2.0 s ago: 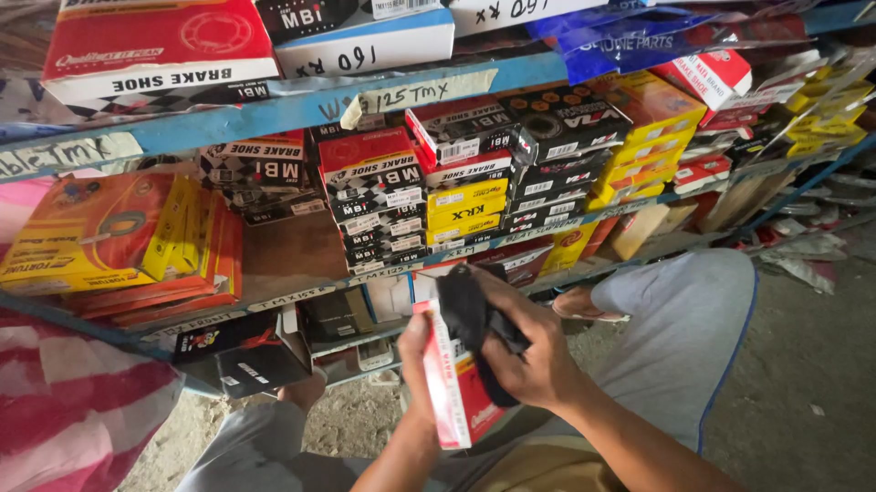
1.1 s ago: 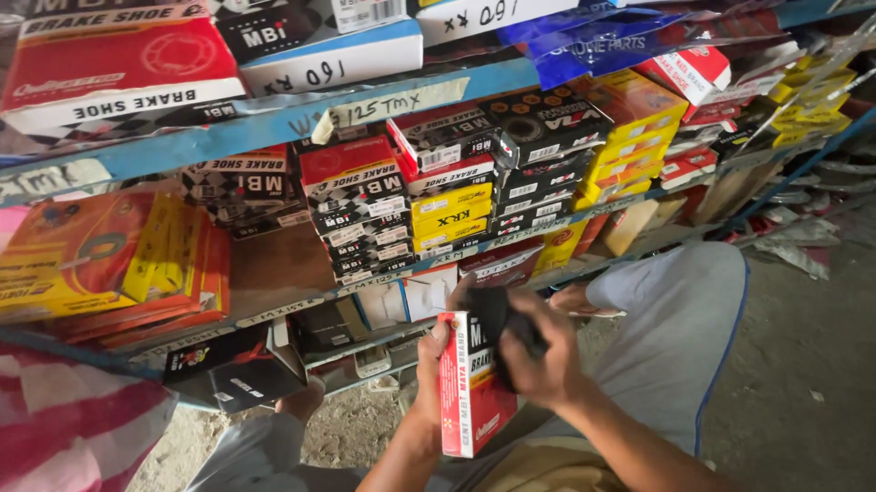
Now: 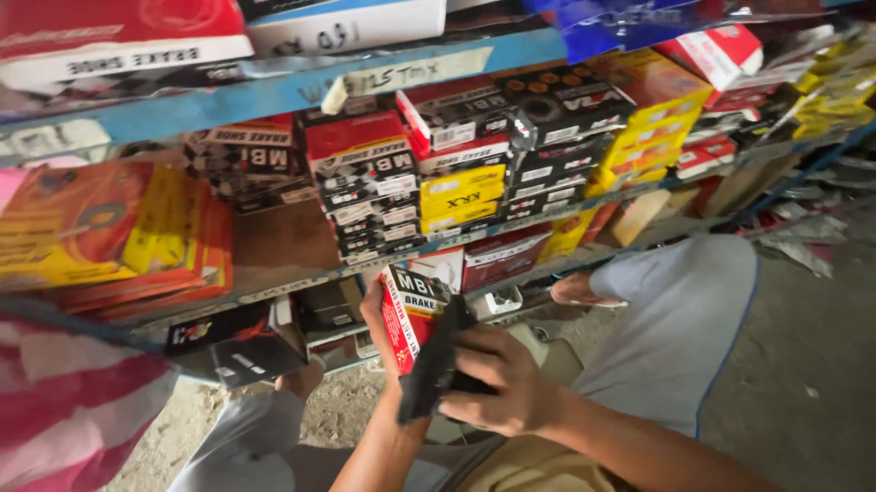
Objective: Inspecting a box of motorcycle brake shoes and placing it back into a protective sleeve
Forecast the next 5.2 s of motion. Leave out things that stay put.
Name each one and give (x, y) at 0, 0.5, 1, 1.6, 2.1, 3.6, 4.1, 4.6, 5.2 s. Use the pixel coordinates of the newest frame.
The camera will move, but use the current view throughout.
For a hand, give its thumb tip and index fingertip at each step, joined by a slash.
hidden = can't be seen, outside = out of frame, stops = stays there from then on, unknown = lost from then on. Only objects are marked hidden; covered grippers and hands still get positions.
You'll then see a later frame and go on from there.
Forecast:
red and black MBI brake shoe box: (413, 314) (437, 297) (466, 318) (466, 336) (470, 336) (454, 395) (429, 403) (426, 379) (448, 363)
black cloth: (435, 362) (525, 336) (565, 320) (552, 339) (554, 346) (498, 371) (464, 373) (487, 347) (507, 322)
left hand: (371, 288)/(407, 282) (370, 297)/(436, 260) (425, 376)/(426, 331) (424, 370)/(423, 319) (448, 367)/(430, 323) (490, 421)/(417, 409) (395, 391)/(443, 345) (477, 401)/(376, 387) (415, 365)/(416, 372)
right hand: (440, 396)/(437, 395) (516, 362)/(528, 332) (555, 291)/(544, 260) (554, 334)/(540, 302) (554, 356)/(542, 316) (501, 420)/(487, 345) (474, 419)/(453, 354) (495, 377)/(473, 310) (504, 328)/(487, 299)

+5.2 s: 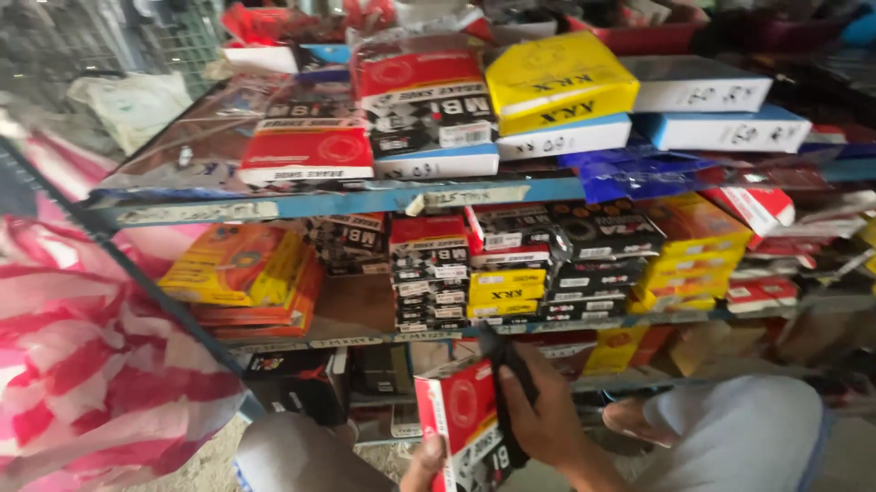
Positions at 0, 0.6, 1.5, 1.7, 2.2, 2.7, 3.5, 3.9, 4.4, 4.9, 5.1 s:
red and black MBI brake shoe box: (469, 426) (490, 441) (482, 438) (467, 466) (425, 406) (454, 395) (457, 415) (457, 424) (480, 439) (479, 416) (477, 400)
black cloth: (509, 372) (526, 387) (529, 406) (497, 403) (480, 416) (513, 423) (484, 370) (456, 375) (471, 377) (490, 369) (517, 354)
left hand: (443, 435)/(443, 444) (480, 459)/(481, 382) (477, 425)/(481, 408) (471, 438)/(482, 412) (395, 406)/(432, 374) (424, 411)/(439, 381) (389, 411)/(454, 378) (402, 406)/(464, 379) (413, 412)/(481, 391) (482, 426)/(491, 401) (458, 416)/(462, 383)
right hand: (505, 375)/(497, 351) (518, 383)/(513, 372) (519, 389)/(514, 382) (494, 446)/(481, 405) (470, 446)/(485, 410) (483, 442)/(510, 394) (484, 399)/(477, 353) (456, 409)/(436, 375) (466, 382)/(465, 366) (481, 364)/(483, 354) (510, 345)/(504, 323)

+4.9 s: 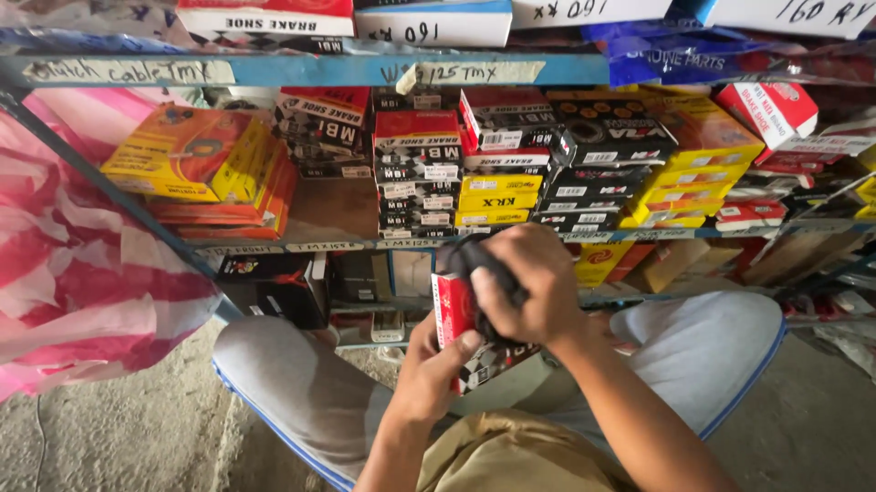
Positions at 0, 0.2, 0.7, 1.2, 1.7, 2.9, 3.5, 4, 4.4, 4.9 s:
red and black MBI brake shoe box: (465, 325) (468, 309) (449, 293) (432, 249) (443, 277) (432, 306) (342, 269) (322, 235) (329, 228) (330, 222)
black cloth: (486, 277) (516, 263) (533, 276) (503, 281) (532, 296) (479, 320) (383, 329) (359, 296) (351, 311) (334, 299)
left hand: (469, 335)/(479, 311) (443, 325)/(448, 291) (429, 295)/(382, 246) (390, 277)/(398, 274) (394, 287)/(417, 265) (401, 299)/(435, 286) (289, 297)/(266, 238) (269, 248)/(246, 227) (281, 249)/(247, 244) (261, 254)/(247, 242)
right hand: (477, 273)/(479, 261) (511, 253)/(503, 228) (539, 261)/(533, 242) (504, 290)/(504, 245) (545, 288)/(529, 258) (489, 320)/(481, 267) (350, 289)/(357, 245) (332, 249)/(339, 221) (330, 305)/(343, 246) (310, 299)/(336, 229)

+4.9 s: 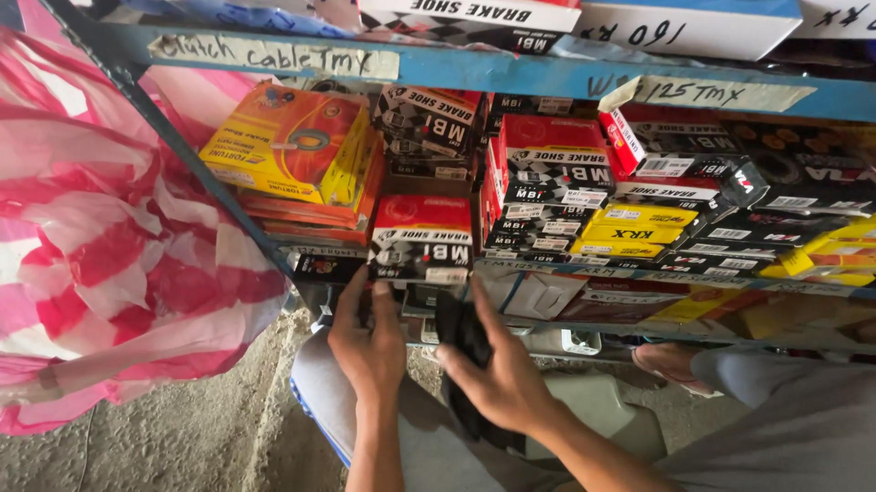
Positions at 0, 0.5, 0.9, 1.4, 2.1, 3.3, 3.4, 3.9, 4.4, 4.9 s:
red and black MBI brake shoe box: (422, 238) (424, 223) (420, 212) (415, 214) (427, 219) stops
red and black MBI brake shoe box: (469, 19) (469, 19) (469, 19) (469, 19) (469, 19) outside outside outside (475, 236) (664, 335)
black cloth: (469, 358) (469, 348) (464, 343) (459, 352) (464, 359) (544, 419) (543, 419) (532, 396) (649, 415) (748, 463)
left hand: (383, 291)/(363, 271) (399, 283)/(376, 254) (403, 288)/(368, 245) (402, 285)/(363, 249) (407, 287)/(361, 253) outside/(385, 51) outside/(384, 36) outside (416, 350)/(362, 329) outside/(681, 298)
right hand: (443, 356)/(471, 272) (437, 325)/(471, 257) (426, 313)/(464, 249) (424, 321)/(465, 253) (427, 333)/(463, 261) (519, 417)/(515, 341) (519, 423)/(511, 346) (523, 423)/(512, 353) (656, 365)/(622, 321) (774, 381)/(698, 370)

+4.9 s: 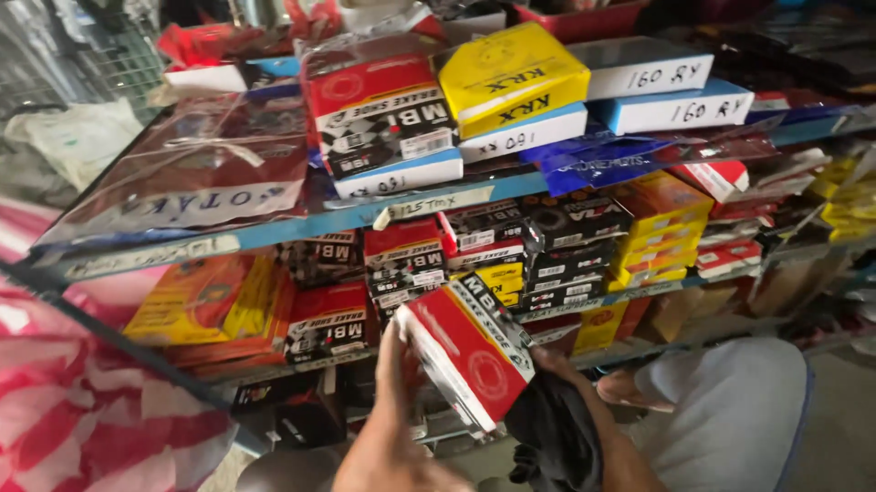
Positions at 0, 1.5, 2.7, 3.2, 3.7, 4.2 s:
red and black MBI brake shoe box: (465, 351) (427, 358) (382, 359) (427, 379) (440, 393) (453, 396)
black cloth: (554, 430) (456, 324) (422, 361) (447, 346) (451, 338) (463, 341)
left hand: outside/(398, 321) (399, 344)/(432, 303) (344, 352)/(379, 305) (396, 374)/(436, 350) (410, 381)/(454, 359) (425, 381)/(463, 371)
right hand: (545, 360)/(515, 371) (453, 349)/(453, 303) (426, 386)/(420, 345) (443, 339)/(431, 300) (432, 336)/(436, 312) (447, 337)/(450, 313)

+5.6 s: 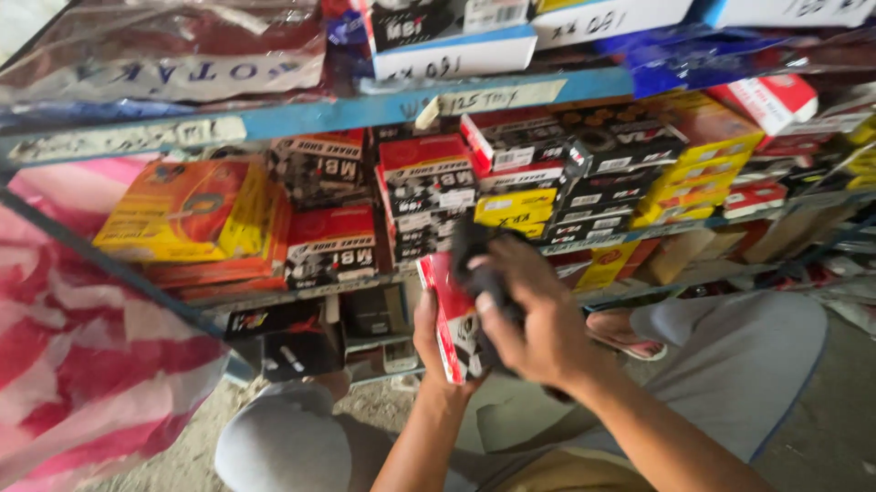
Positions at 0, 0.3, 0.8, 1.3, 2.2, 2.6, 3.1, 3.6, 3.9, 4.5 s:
red and black MBI brake shoe box: (457, 317) (445, 294) (456, 285) (468, 283) (473, 282) (458, 290) (448, 294) (452, 286) (464, 286) (511, 295)
black cloth: (487, 280) (468, 325) (456, 335) (461, 336) (492, 329) (529, 297) (524, 295) (510, 306) (510, 320) (601, 331)
left hand: (425, 293)/(455, 269) (397, 287)/(448, 242) (411, 285)/(449, 244) (417, 295)/(453, 282) (438, 289)/(453, 269) (408, 296)/(438, 270) (400, 307)/(445, 287) (424, 316)/(428, 275) (413, 298)/(446, 275) (461, 278)/(492, 277)
right hand: (484, 306)/(477, 268) (469, 368)/(455, 334) (447, 372)/(443, 338) (458, 356)/(470, 325) (488, 343)/(498, 317) (513, 315)/(526, 290) (514, 310)/(534, 285) (499, 326)/(517, 303) (502, 338)/(521, 314) (630, 293)/(608, 309)

